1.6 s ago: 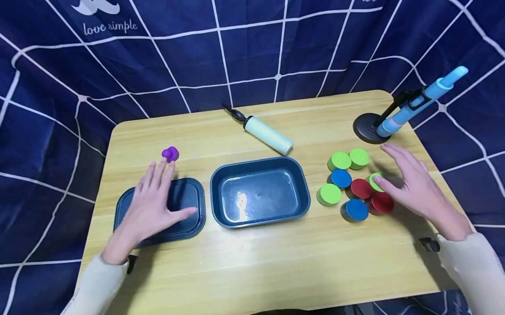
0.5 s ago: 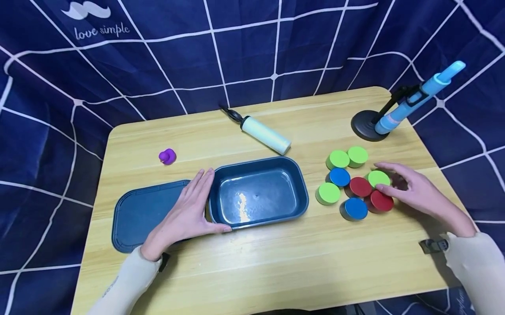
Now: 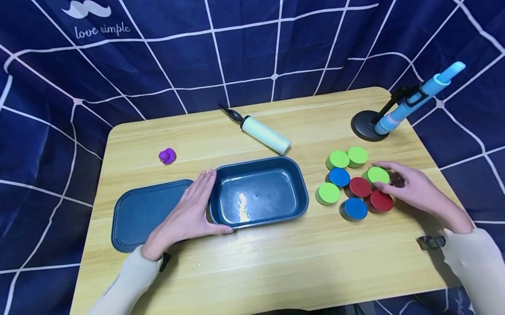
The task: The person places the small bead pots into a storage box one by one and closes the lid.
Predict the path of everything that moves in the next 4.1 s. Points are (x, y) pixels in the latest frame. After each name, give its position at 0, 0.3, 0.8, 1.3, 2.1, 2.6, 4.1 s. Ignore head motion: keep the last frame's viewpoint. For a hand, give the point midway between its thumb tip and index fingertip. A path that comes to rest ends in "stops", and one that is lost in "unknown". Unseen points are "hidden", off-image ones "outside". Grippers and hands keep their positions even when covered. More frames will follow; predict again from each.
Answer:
green bead pot: (377, 177) (376, 174) (380, 170) (388, 162) (361, 157) (331, 157) (242, 175)
right hand: (384, 176) (384, 174) (393, 170) (401, 163) (372, 157) (340, 155) (248, 176)

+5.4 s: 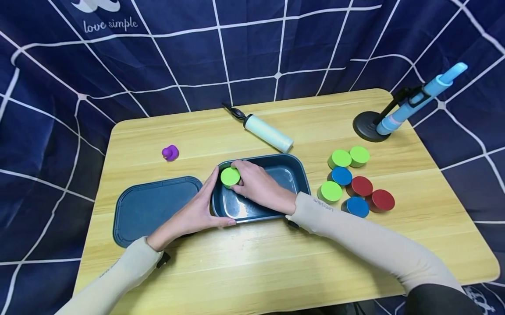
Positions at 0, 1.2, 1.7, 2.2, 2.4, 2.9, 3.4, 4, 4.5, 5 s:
right hand: (237, 178) (253, 173) (283, 169) (315, 170) (328, 172) (344, 185) (342, 190) (336, 192) (336, 193) (338, 185)

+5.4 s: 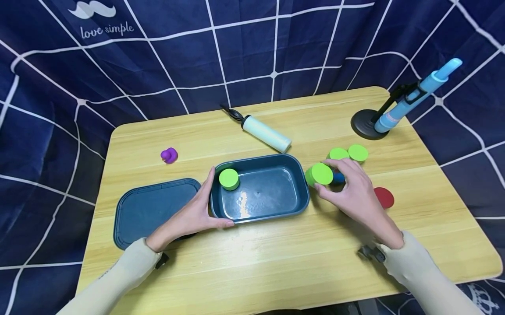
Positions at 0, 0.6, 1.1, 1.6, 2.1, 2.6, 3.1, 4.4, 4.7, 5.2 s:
green bead pot: (320, 175) (292, 168) (269, 171) (252, 175) (247, 177) stops
right hand: (328, 175) (300, 167) (277, 171) (260, 176) (254, 178) (256, 178) (261, 176) (310, 162) (329, 159) (353, 154)

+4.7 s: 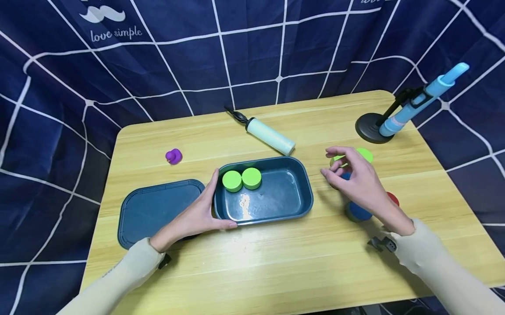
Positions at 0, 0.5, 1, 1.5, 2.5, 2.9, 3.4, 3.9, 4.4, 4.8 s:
green bead pot: (365, 155) (365, 155) (365, 155) (362, 158) (365, 157) (369, 153) (366, 151) (353, 151) (333, 153) (318, 157)
right hand: (333, 161) (357, 157) (370, 152) (372, 155) (375, 155) (380, 151) (380, 149) (364, 150) (343, 152) (327, 156)

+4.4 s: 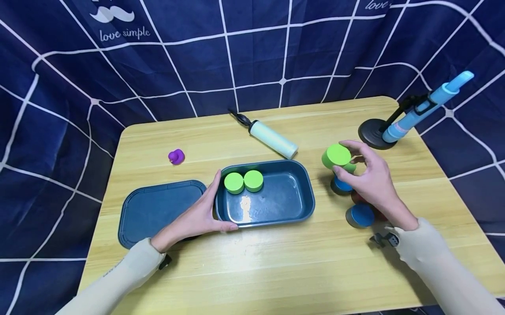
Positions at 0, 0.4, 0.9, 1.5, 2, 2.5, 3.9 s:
green bead pot: (336, 157) (322, 160) (299, 168) (280, 175) (273, 179) stops
right hand: (346, 156) (331, 159) (308, 169) (289, 175) (281, 180) (282, 178) (294, 171)

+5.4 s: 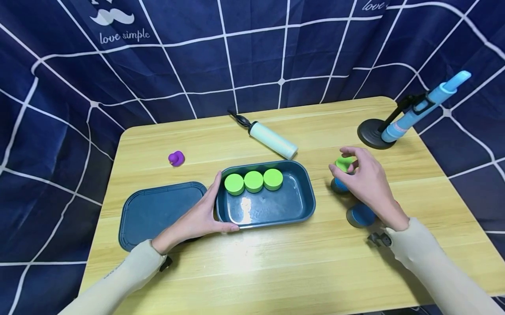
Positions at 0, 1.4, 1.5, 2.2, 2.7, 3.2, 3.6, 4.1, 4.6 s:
green bead pot: (344, 164) (345, 165) (345, 164) (346, 158) (344, 155) (336, 155) (326, 161) (311, 170) (298, 178)
right hand: (344, 157) (354, 163) (354, 163) (354, 156) (353, 153) (346, 154) (336, 161) (320, 170) (305, 178)

